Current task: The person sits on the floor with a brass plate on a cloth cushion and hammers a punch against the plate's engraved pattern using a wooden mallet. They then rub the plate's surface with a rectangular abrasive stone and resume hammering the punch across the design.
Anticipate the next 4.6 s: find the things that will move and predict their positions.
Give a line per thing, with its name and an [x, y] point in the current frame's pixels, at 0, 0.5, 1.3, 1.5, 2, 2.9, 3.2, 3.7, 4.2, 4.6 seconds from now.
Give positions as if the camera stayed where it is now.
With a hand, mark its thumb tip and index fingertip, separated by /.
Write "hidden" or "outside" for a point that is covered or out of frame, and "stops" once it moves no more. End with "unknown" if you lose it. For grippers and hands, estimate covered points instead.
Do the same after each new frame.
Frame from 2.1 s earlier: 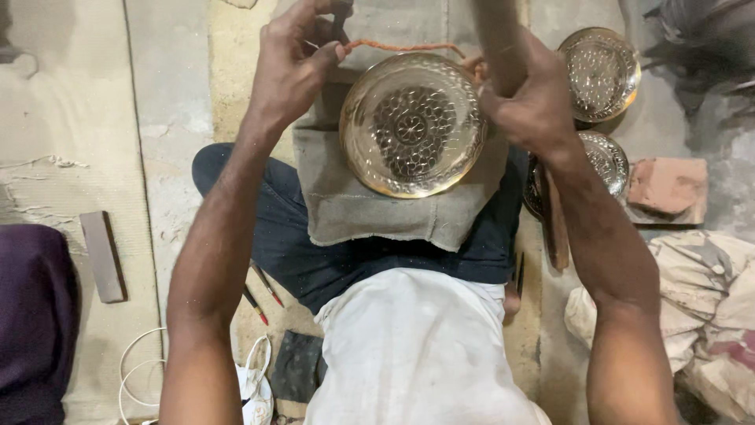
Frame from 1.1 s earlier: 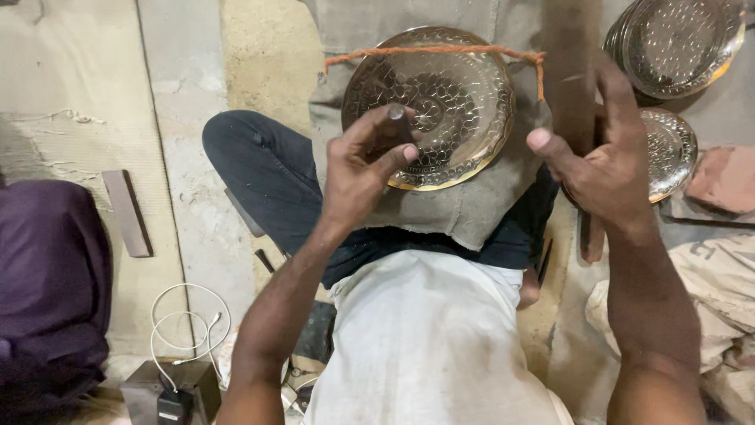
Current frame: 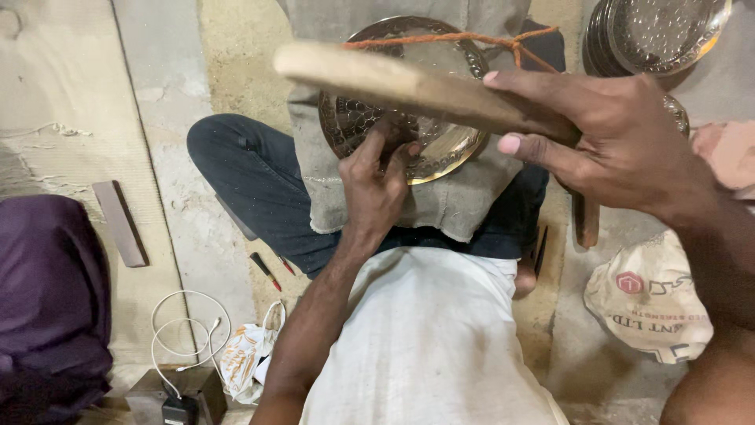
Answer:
wooden mallet stick: [431, 92] [429, 68] [428, 62] [438, 101] [429, 95] [433, 90] [456, 68] [442, 110] [447, 107] [488, 61]
small metal punch: [398, 128] [399, 122] [397, 123] [391, 126] [392, 125] [395, 123] [398, 119] [400, 131] [404, 133] [413, 113]
right hand: [501, 152]/[489, 83] [503, 148]/[499, 74] [509, 147]/[502, 80] [508, 153]/[498, 88] [486, 146]/[486, 68] [492, 154]/[492, 83] [497, 153]/[504, 77] [503, 155]/[500, 89] [515, 151]/[516, 78] [522, 155]/[526, 89]

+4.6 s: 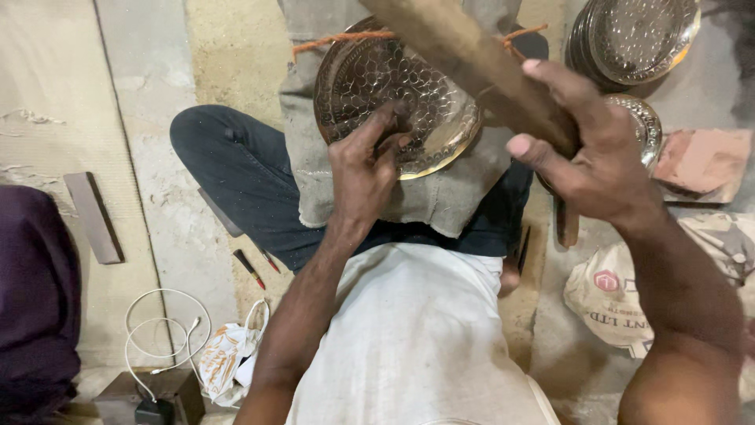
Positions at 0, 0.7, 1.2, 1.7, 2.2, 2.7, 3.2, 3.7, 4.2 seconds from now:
large engraved brass plate: [400, 97] [405, 30] outside stops
wooden mallet stick: [478, 61] outside outside outside [564, 20] [567, 170] stops
small metal punch: [402, 111] [295, 6] outside [169, 209] [214, 207] [202, 190] [343, 163] [433, 202] [435, 185]
gray rectangular abrasive stone: [221, 215] [221, 215] [221, 215] [221, 215] [214, 202] [236, 174] [384, 152] [392, 155] [402, 152]
left hand: [393, 136]/[401, 107] [316, 38]/outside outside [173, 193]/[186, 204] [241, 200]/[213, 210] [267, 221]/[230, 204] [363, 181]/[346, 175] [378, 199]/[373, 173] [395, 157]/[358, 101]
right hand: [509, 154]/[513, 90] [495, 30]/outside outside outside [543, 29]/[564, 34] [516, 148]/[524, 128] [395, 192]/[412, 144] [452, 215]/[440, 189] [442, 194]/[437, 174]

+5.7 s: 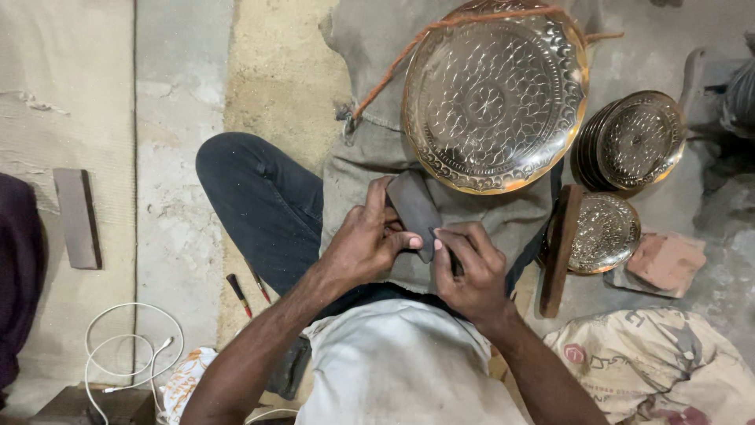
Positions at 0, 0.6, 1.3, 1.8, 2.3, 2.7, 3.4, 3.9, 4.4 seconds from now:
small metal punch: [449, 251] [446, 243] [455, 256] [431, 216] [454, 254] [442, 233] [440, 224] [436, 213] [453, 245]
gray rectangular abrasive stone: [415, 213] [413, 207] [419, 208] [407, 191] [418, 200] [412, 194] [411, 191] [411, 186] [418, 197]
left hand: [415, 236]/[395, 176] [414, 231]/[398, 173] [420, 231]/[398, 171] [415, 227]/[395, 169] [414, 220]/[394, 173] stops

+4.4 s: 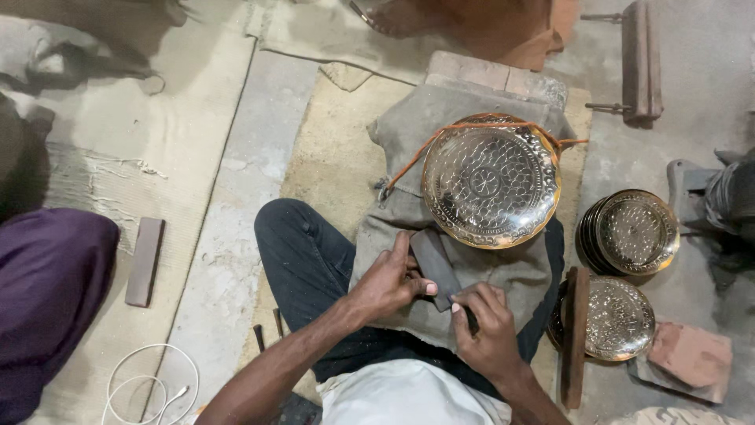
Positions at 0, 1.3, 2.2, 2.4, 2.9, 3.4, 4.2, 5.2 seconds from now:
small metal punch: [467, 315] [451, 293] [461, 304] [458, 303] [464, 307] [453, 276] [452, 286] [458, 294]

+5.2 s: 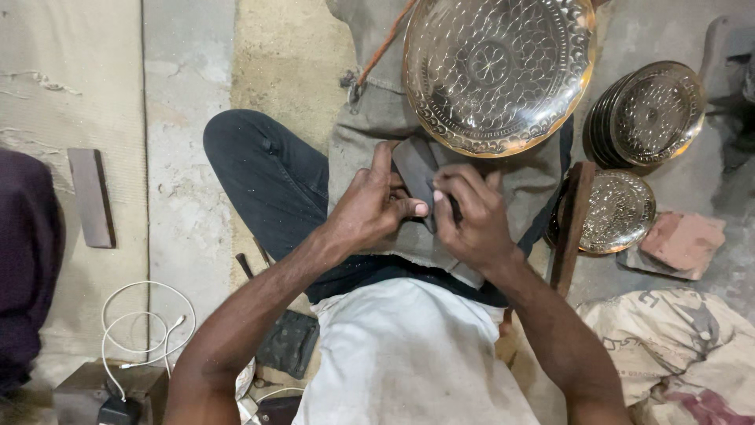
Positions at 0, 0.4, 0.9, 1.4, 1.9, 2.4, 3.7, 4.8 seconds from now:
small metal punch: [451, 204] [445, 196] [455, 218] [465, 232] [448, 192] [448, 193] [465, 226] [462, 216]
right hand: [445, 210]/[444, 201] [440, 203]/[439, 194] [445, 211]/[441, 201] [446, 208]/[443, 200] [443, 199]/[441, 189] [441, 194]/[441, 186] [448, 205]/[448, 198] [447, 199]/[445, 193]

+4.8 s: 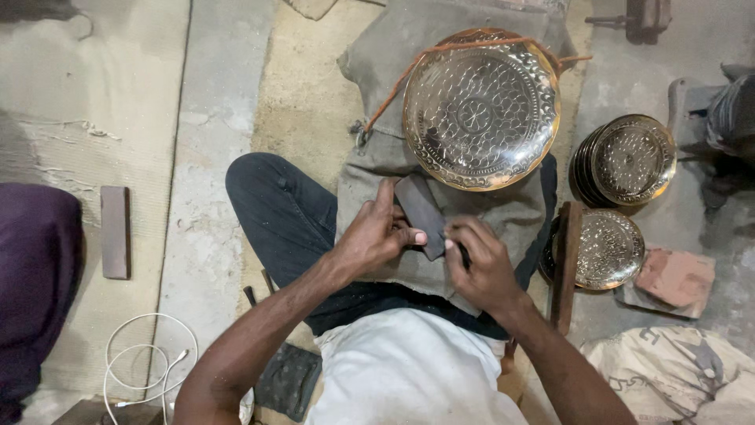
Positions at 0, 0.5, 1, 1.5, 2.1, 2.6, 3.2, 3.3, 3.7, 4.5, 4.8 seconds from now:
small metal punch: [460, 251] [460, 253] [439, 223] [461, 263] [446, 238] [454, 256] [455, 263] [437, 238] [495, 252] [472, 257] [471, 261]
gray rectangular abrasive stone: [421, 215] [421, 217] [410, 206] [420, 217] [414, 210] [417, 216] [417, 214] [410, 203] [424, 216] [430, 218] [431, 218]
right hand: [445, 236]/[443, 230] [446, 238]/[444, 230] [439, 234]/[437, 225] [442, 241]/[439, 234] [439, 237]/[435, 227] [436, 237]/[433, 230] [436, 241]/[433, 231] [432, 234]/[429, 223] [478, 256]/[483, 241] [452, 254]/[454, 236] [459, 252]/[454, 237]

